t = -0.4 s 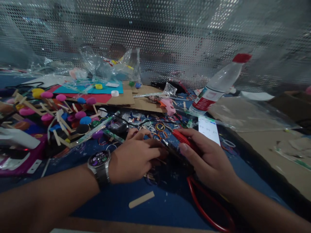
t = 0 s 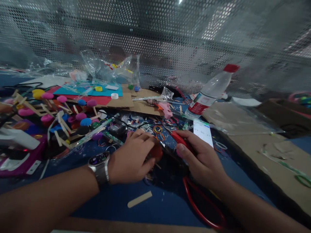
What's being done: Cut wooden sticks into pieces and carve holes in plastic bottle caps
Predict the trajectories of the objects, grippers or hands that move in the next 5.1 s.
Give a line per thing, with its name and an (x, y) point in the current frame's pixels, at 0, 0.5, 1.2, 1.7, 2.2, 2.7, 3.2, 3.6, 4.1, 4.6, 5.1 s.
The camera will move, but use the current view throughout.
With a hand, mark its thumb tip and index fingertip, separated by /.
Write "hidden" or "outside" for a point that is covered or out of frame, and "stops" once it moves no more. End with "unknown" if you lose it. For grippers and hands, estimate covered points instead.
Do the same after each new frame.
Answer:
red utility knife: (180, 140) (176, 134) (171, 147) (171, 148) (170, 149) (168, 151) (168, 150) (170, 148) (178, 142) (177, 144) (176, 145)
orange bottle cap: (156, 151) (136, 130) (139, 134) (138, 134) (140, 134) (141, 137) (140, 136) (138, 134) (138, 129) (137, 127) (134, 132)
left hand: (154, 157)/(157, 151) (146, 137)/(142, 129) (153, 145)/(149, 131) (151, 144)/(147, 132) (150, 145)/(149, 133) (149, 150)/(150, 136) (149, 148)/(148, 135) (155, 146)/(148, 131) (148, 132)/(148, 125) (146, 125)/(146, 128) (147, 134)/(142, 133)
right hand: (176, 142)/(170, 135) (174, 140)/(167, 130) (174, 150)/(161, 140) (173, 151)/(163, 140) (173, 152)/(163, 141) (172, 153)/(163, 143) (171, 153)/(163, 141) (174, 151)/(162, 139) (179, 146)/(166, 138) (177, 147)/(165, 139) (176, 148)/(165, 140)

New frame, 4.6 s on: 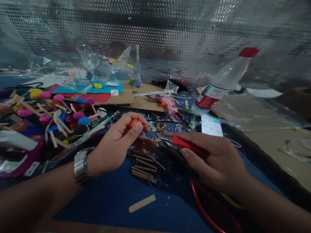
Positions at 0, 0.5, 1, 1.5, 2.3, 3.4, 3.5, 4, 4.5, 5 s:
red utility knife: (182, 143) (181, 144) (178, 150) (178, 151) (176, 152) (174, 154) stops
orange bottle cap: (136, 125) (134, 130) (135, 135) (134, 139) (134, 140) (135, 141) stops
left hand: (146, 123)/(146, 126) (147, 133)/(142, 132) (149, 152)/(146, 138) (161, 154)/(144, 143) (161, 156)/(143, 144) (159, 154)/(148, 143) (159, 153)/(148, 142) (157, 154)/(148, 143) (159, 153)/(146, 139) (162, 155)/(148, 136)
right hand: (183, 147)/(168, 138) (181, 147)/(168, 139) (178, 154)/(166, 144) (179, 155)/(165, 144) (178, 156)/(163, 146) (176, 156)/(161, 145) stops

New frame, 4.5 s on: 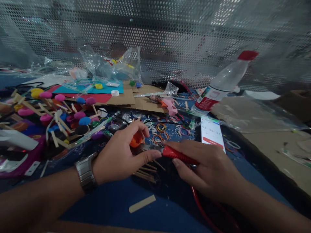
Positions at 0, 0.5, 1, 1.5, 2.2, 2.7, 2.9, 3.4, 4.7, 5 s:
red utility knife: (173, 153) (172, 155) (175, 153) (177, 149) (178, 149) (179, 150) (180, 150) (178, 150) (172, 147) (173, 146)
orange bottle cap: (137, 139) (137, 142) (138, 140) (139, 134) (139, 134) (129, 128) (135, 132) (137, 134) (139, 136) (138, 132)
left hand: (160, 153)/(147, 139) (163, 156)/(148, 136) (161, 157)/(150, 133) (141, 139)/(151, 132) (144, 133)/(150, 132) (135, 128)/(139, 124) (139, 129)/(145, 130) (155, 148)/(149, 133) (158, 145)/(149, 124) (152, 137)/(141, 125)
right hand: (175, 156)/(162, 149) (177, 158)/(161, 146) (179, 157)/(163, 147) (180, 152)/(167, 142) (179, 153)/(164, 144) (180, 154)/(165, 143) (180, 155)/(165, 143) (179, 155)/(164, 144) (176, 151)/(165, 139) (175, 150)/(166, 138)

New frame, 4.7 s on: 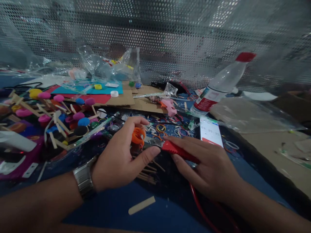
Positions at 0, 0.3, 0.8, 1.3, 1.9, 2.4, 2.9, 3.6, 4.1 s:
red utility knife: (172, 148) (172, 147) (171, 151) (172, 154) (170, 148) (169, 157) (169, 157) (170, 152) (169, 154)
orange bottle cap: (138, 137) (138, 133) (138, 138) (138, 143) (139, 136) (138, 144) (137, 145) (139, 137) (138, 139)
left hand: (158, 146)/(148, 125) (152, 138)/(141, 126) (159, 145)/(141, 135) (161, 149)/(145, 142) (152, 140)/(143, 132) (163, 156)/(143, 140) (164, 157)/(143, 144) (164, 153)/(142, 131) (166, 152)/(145, 137)
right hand: (175, 152)/(165, 140) (175, 151)/(165, 139) (174, 154)/(163, 141) (173, 156)/(161, 144) (172, 152)/(163, 139) (170, 159)/(156, 144) (172, 159)/(156, 145) (172, 155)/(161, 141) (170, 157)/(159, 143)

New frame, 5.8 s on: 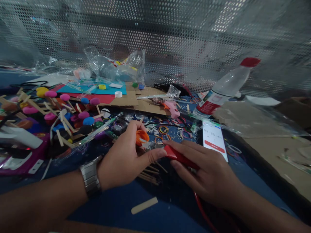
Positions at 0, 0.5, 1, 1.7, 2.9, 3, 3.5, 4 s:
left hand: (167, 150)/(147, 136) (165, 149)/(148, 136) (163, 146)/(148, 138) (165, 147)/(148, 141) (154, 135)/(149, 130) (160, 142)/(150, 132) (161, 143)/(149, 136) (161, 142)/(149, 135)

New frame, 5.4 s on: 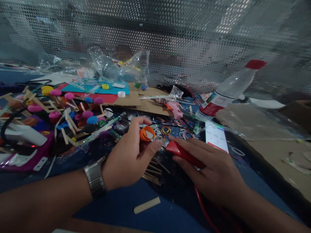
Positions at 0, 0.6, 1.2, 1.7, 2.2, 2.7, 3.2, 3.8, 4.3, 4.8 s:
red utility knife: (176, 150) (174, 152) (175, 150) (174, 152) (174, 151) (175, 151) (173, 153) (174, 151) (190, 141) (197, 131)
orange bottle cap: (147, 134) (147, 134) (148, 132) (148, 134) (148, 135) (149, 131) (148, 135) (146, 138) (142, 128) (146, 138)
left hand: (161, 140)/(152, 127) (160, 137)/(152, 137) (155, 133)/(152, 128) (161, 140)/(152, 137) (163, 141)/(154, 136) (155, 136)/(153, 131) (162, 141)/(153, 138) (162, 139)/(154, 139) (145, 124)/(149, 127) (149, 138)/(150, 139)
right hand: (177, 154)/(167, 140) (175, 156)/(166, 141) (175, 155)/(168, 140) (175, 156)/(166, 142) (175, 156)/(166, 141) (175, 155)/(166, 140) (175, 156)/(165, 142) (175, 155)/(165, 140) (187, 142)/(178, 135) (199, 131)/(188, 138)

